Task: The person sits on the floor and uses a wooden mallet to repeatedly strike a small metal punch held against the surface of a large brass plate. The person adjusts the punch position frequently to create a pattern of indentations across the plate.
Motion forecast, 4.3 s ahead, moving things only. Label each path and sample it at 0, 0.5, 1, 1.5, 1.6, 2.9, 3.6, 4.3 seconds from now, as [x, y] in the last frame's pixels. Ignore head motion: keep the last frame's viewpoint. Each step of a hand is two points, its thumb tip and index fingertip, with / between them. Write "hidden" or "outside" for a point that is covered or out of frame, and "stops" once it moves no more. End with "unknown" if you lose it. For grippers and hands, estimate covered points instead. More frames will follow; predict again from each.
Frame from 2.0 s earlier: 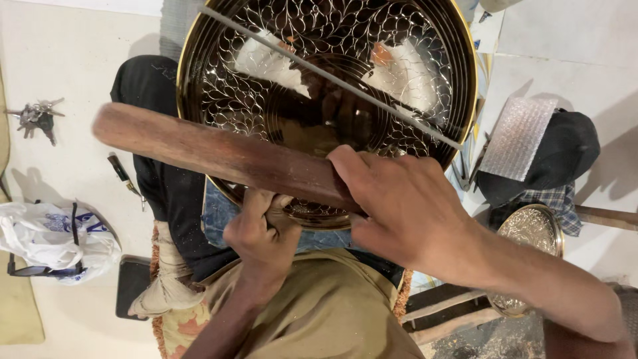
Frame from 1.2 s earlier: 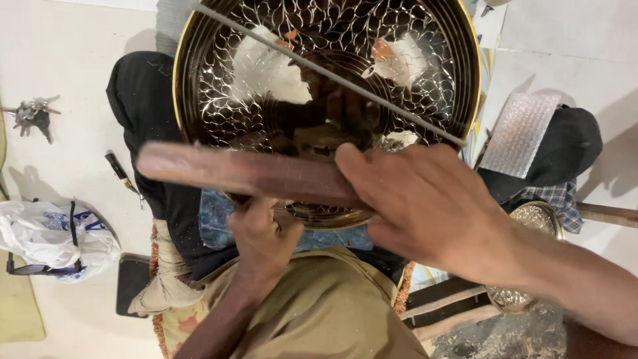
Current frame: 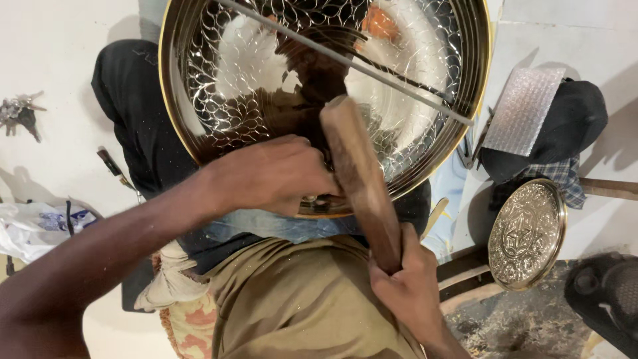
wooden mallet stick: [363, 182] [411, 169] [290, 94] [190, 100] [264, 156] [406, 225] [405, 140] [225, 118]
small metal punch: hidden [290, 169] [283, 174] [283, 176] hidden hidden [305, 176] hidden
left hand: [314, 203]/[341, 192] [293, 168]/[303, 154] [283, 195]/[283, 163] [296, 201]/[279, 168] [291, 189]/[276, 163] [335, 189]/[347, 194] [291, 190]/[311, 161] [288, 188]/[284, 170]
right hand: [369, 250]/[386, 237] [368, 248]/[384, 229] [363, 199]/[372, 163] [378, 194]/[369, 144] [400, 198]/[384, 164] [375, 251]/[392, 241] [385, 232]/[400, 216] [400, 208]/[373, 157]

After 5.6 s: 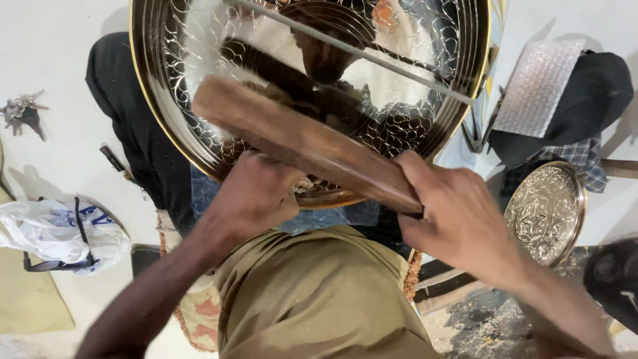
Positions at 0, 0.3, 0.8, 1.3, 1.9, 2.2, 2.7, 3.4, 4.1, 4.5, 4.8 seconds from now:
wooden mallet stick: [307, 146] [447, 149] [370, 193] [393, 181] [444, 220] [371, 187] [389, 119] [259, 78] [308, 102] [375, 148] [362, 176]
small metal punch: hidden hidden hidden [328, 176] [323, 172] [320, 170] [316, 167] [290, 168] [320, 168] hidden hidden
left hand: [289, 195]/[323, 161] [314, 188]/[347, 180] [324, 202]/[334, 201] [305, 188]/[351, 171] [321, 179]/[360, 185] [314, 175]/[361, 173] [294, 189]/[316, 156] [280, 184]/[284, 165] [295, 197]/[316, 158] [301, 188]/[334, 175] [315, 179]/[360, 180]
right hand: [408, 215]/[407, 177] [384, 225]/[400, 208] [375, 240]/[394, 225] [358, 227]/[378, 221] [378, 234]/[393, 231] [377, 236]/[391, 227] [389, 216]/[401, 189] [388, 187]/[372, 140] [409, 196]/[409, 170] [387, 229]/[399, 207] [378, 236]/[396, 224]

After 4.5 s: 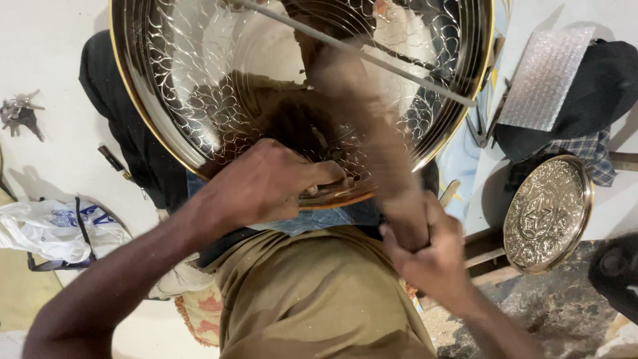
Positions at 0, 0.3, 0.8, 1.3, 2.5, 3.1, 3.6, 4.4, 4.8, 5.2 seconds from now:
wooden mallet stick: [374, 148] [362, 175] [384, 176] [388, 175] [291, 112] [248, 143] [276, 87] [352, 143] [397, 163] [458, 164]
small metal punch: hidden hidden hidden hidden [293, 164] [303, 161] [310, 158] hidden hidden hidden
left hand: [300, 189]/[334, 175] [314, 180]/[359, 181] [317, 183]/[350, 173] [316, 172]/[360, 178] [285, 173]/[287, 149] [288, 187]/[285, 162] [296, 191]/[307, 152] [298, 189]/[336, 166] [312, 180]/[341, 157] [319, 178]/[359, 152]
right hand: [387, 229]/[399, 207] [378, 235]/[396, 223] [367, 237]/[383, 229] [369, 238]/[391, 234] [404, 202]/[386, 161] [398, 182]/[378, 130] [404, 186]/[396, 148] [396, 220]/[407, 183] [376, 231]/[392, 214] [383, 229]/[401, 209]

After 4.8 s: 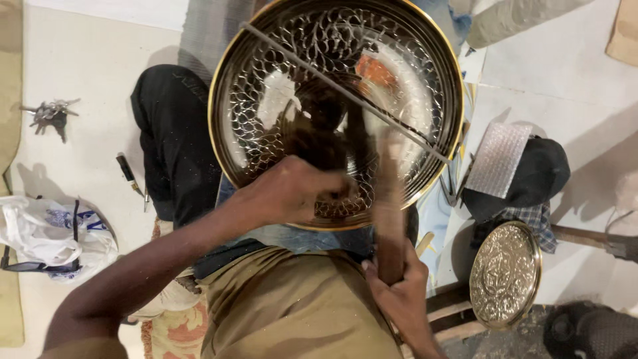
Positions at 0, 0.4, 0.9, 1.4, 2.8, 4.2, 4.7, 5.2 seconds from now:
wooden mallet stick: [389, 207] [435, 213] [463, 257] [380, 192] [289, 166] [358, 183] [403, 199] [386, 220]
left hand: [326, 207]/[353, 192] [332, 207]/[367, 190] [336, 198]/[370, 206] [318, 203]/[350, 187] [308, 207]/[313, 187] [309, 215]/[342, 190] [321, 187]/[353, 178] [321, 196]/[360, 204]
right hand: [366, 263]/[381, 249] [373, 261]/[389, 246] [386, 274]/[423, 256] [406, 253]/[427, 215] [384, 205]/[337, 152] [403, 247]/[412, 199] [371, 259]/[406, 221] [369, 266]/[400, 238]

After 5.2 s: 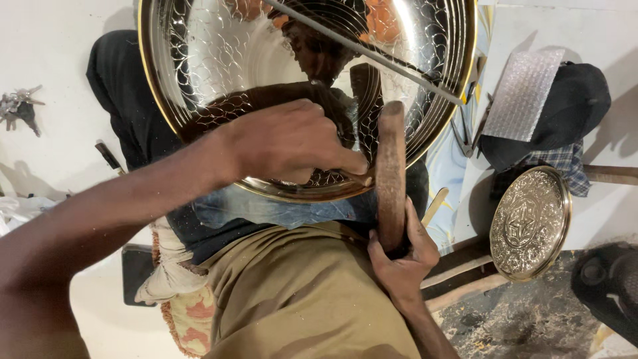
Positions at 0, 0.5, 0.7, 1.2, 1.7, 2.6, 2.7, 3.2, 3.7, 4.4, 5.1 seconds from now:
wooden mallet stick: [392, 179] [447, 213] [458, 179] [337, 116] [329, 132] [266, 119] [278, 122] [309, 117] [309, 81] [284, 130] [405, 144]
small metal punch: hidden hidden hidden [308, 148] hidden hidden hidden hidden [297, 145] [322, 143] [344, 142]
left hand: [312, 160]/[357, 165] [318, 155]/[362, 165] [316, 155]/[355, 151] [294, 172]/[307, 140] [293, 168]/[292, 148] [292, 168]/[302, 136] [294, 168]/[307, 140] [303, 177]/[310, 146] [284, 170]/[298, 132] [288, 166]/[288, 139] [295, 145]/[344, 131]
right hand: [376, 232]/[409, 198] [390, 228]/[413, 216] [392, 222]/[415, 203] [417, 192]/[407, 132] [439, 170]/[385, 104] [398, 153]/[357, 106] [401, 153]/[358, 114] [422, 165]/[381, 118] [413, 171]/[396, 106] [408, 163]/[354, 113] [407, 223]/[433, 170]

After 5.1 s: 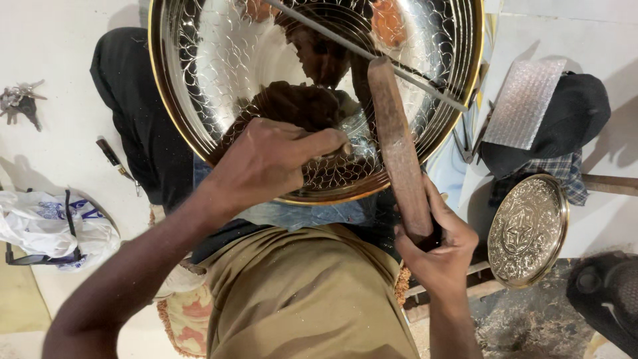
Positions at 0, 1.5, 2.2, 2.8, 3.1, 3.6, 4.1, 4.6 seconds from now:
wooden mallet stick: [401, 152] [283, 147] [341, 137] [348, 94] [287, 131] [517, 141] [474, 154] [579, 72]
small metal punch: [342, 149] hidden [307, 150] [309, 148] [282, 144] [219, 135] [218, 114] [145, 131]
left hand: [295, 150]/[342, 138] [280, 170]/[285, 143] [286, 165]/[310, 139] [288, 167]/[308, 139] [291, 175]/[295, 151] [245, 141]/[228, 129] [243, 122]/[230, 96] [173, 136]/[162, 121]
right hand: [401, 228]/[426, 178] [396, 162]/[352, 130] [411, 215]/[402, 157] [407, 186]/[407, 130] [395, 173]/[349, 121] [433, 189]/[466, 153] [419, 197]/[433, 184] [454, 122]/[476, 109]

